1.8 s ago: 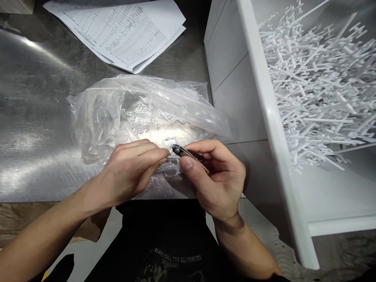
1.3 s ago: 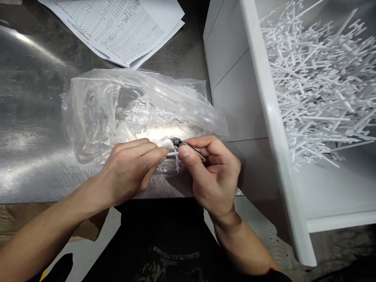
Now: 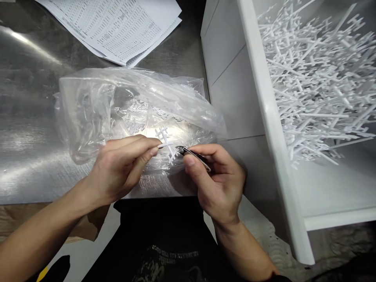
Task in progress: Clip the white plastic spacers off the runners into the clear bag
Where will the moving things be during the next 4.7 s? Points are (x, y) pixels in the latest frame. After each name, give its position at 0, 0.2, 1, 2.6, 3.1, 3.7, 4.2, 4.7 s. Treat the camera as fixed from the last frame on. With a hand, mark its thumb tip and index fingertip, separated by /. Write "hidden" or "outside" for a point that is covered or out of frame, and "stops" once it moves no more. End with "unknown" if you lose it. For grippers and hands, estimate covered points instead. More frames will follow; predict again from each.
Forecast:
metal nail clipper: (192, 155) (193, 165) (197, 162) (174, 166) (165, 161) (188, 168) (183, 153) (182, 157)
white plastic runner with spacers: hidden hidden hidden hidden hidden (167, 207) (153, 179) (160, 164)
right hand: (183, 157)/(187, 155) (181, 168)/(187, 162) (185, 160)/(189, 157) (163, 173)/(168, 156) (168, 165)/(164, 156) (195, 173)/(178, 159) (178, 160)/(180, 148) (179, 164)/(180, 153)

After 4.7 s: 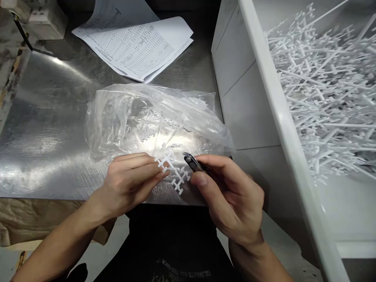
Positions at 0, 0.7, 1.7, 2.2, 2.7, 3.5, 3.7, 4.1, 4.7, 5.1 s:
metal nail clipper: (194, 164) (191, 163) (190, 160) (193, 164) (186, 166) (185, 158) (187, 156) (197, 176) (197, 177) (197, 173)
white plastic runner with spacers: (173, 170) (179, 173) (181, 172) (181, 170) (179, 172) (180, 167) (179, 166) (175, 165) (177, 168) (176, 164)
left hand: (166, 170)/(166, 179) (169, 173)/(170, 176) (164, 173)/(169, 176) (168, 172)/(171, 171) (166, 169)/(169, 172) (164, 165)/(170, 171) (168, 167)/(169, 170) (164, 167)/(168, 172) (164, 171)/(167, 171) (159, 168)/(163, 172)
right hand: (191, 171)/(192, 160) (186, 167)/(185, 162) (188, 164)/(187, 160) (187, 168)/(189, 162) (182, 171)/(183, 166) (184, 158)/(183, 161) (188, 156)/(186, 159) (193, 179)/(195, 174) (191, 182)/(192, 172) (192, 176)/(191, 167)

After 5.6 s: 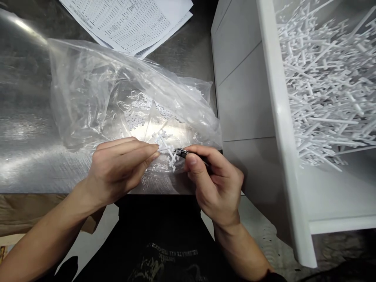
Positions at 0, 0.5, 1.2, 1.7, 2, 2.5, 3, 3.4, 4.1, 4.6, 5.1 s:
metal nail clipper: (188, 156) (183, 168) (184, 170) (184, 159) (191, 157) (188, 147) (192, 148) (189, 148) (188, 149) (186, 157) (182, 158)
white plastic runner with spacers: (168, 147) (166, 148) (167, 148) (166, 144) (165, 142) (170, 156) (171, 159) stops
left hand: (156, 153)/(158, 158) (155, 151)/(157, 156) (154, 151)/(158, 157) (153, 148)/(157, 152) (153, 147)/(157, 150) (150, 153)/(160, 159) (149, 154)/(163, 159) (149, 155)/(164, 159) (155, 156)/(158, 165) (149, 155)/(159, 163) (149, 154)/(161, 161)
right hand: (185, 154)/(181, 152) (178, 173)/(181, 163) (176, 173)/(179, 161) (181, 157)/(178, 156) (190, 158)/(186, 153) (181, 151)/(187, 143) (183, 153)/(189, 144) (181, 153)/(186, 145) (184, 146)/(183, 144) (176, 157)/(180, 150) (173, 160)/(177, 150)

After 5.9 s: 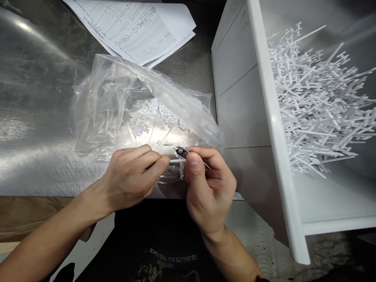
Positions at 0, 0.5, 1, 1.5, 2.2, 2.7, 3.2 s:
metal nail clipper: (188, 155) (190, 153) (190, 174) (189, 173) (189, 163) (194, 165) (194, 164)
white plastic runner with spacers: (180, 161) (178, 158) (173, 154) (173, 154) (171, 148) (169, 151) (172, 155)
left hand: (157, 158)/(163, 165) (159, 157)/(162, 162) (157, 152)/(163, 158) (154, 153)/(161, 159) (156, 152)/(159, 155) (155, 153)/(161, 157) (152, 154)/(162, 162)
right hand: (186, 152)/(183, 153) (194, 148)/(188, 150) (184, 178)/(188, 170) (183, 174)/(185, 168) (186, 158)/(183, 160) (187, 164)/(191, 160) (186, 164)/(188, 160)

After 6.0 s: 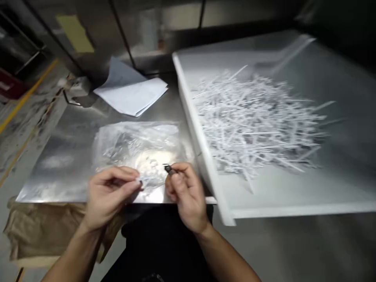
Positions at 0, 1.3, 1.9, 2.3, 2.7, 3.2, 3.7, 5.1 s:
metal nail clipper: (172, 172) (170, 164) (160, 169) (161, 168) (161, 168) (159, 175) (156, 173) (167, 178)
left hand: (134, 180)/(135, 183) (144, 178)/(144, 179) (147, 178)/(151, 179) (147, 179)/(149, 180) (148, 181)/(150, 183) (148, 179)/(152, 182) (146, 178)/(151, 182) (145, 178)/(146, 178)
right hand: (173, 172)/(167, 170) (169, 168)/(169, 163) (155, 169)/(157, 168) (155, 170)/(157, 168) (157, 168)/(156, 170) (153, 177)/(154, 173) (150, 175)/(152, 171) (162, 180)/(163, 176)

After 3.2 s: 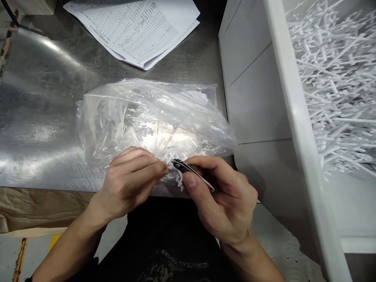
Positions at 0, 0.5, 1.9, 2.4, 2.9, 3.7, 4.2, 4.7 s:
metal nail clipper: (189, 171) (183, 167) (196, 173) (197, 165) (190, 176) (196, 163) (190, 155) (190, 153)
white plastic runner with spacers: (176, 169) (172, 167) (171, 164) (170, 157) (168, 158) (170, 150) (173, 164) (175, 165)
left hand: (164, 169)/(171, 175) (161, 167)/(169, 175) (159, 167)/(164, 170) (159, 160)/(162, 165) (158, 160)/(163, 166) (158, 157)/(163, 161) (153, 162)/(165, 169) (153, 165)/(166, 170)
right hand: (177, 171)/(181, 167) (172, 169)/(177, 163) (187, 174)/(191, 169) (189, 164)/(190, 165) (181, 176)/(182, 172) (190, 160)/(189, 162) (179, 159)/(183, 151) (179, 155)/(182, 149)

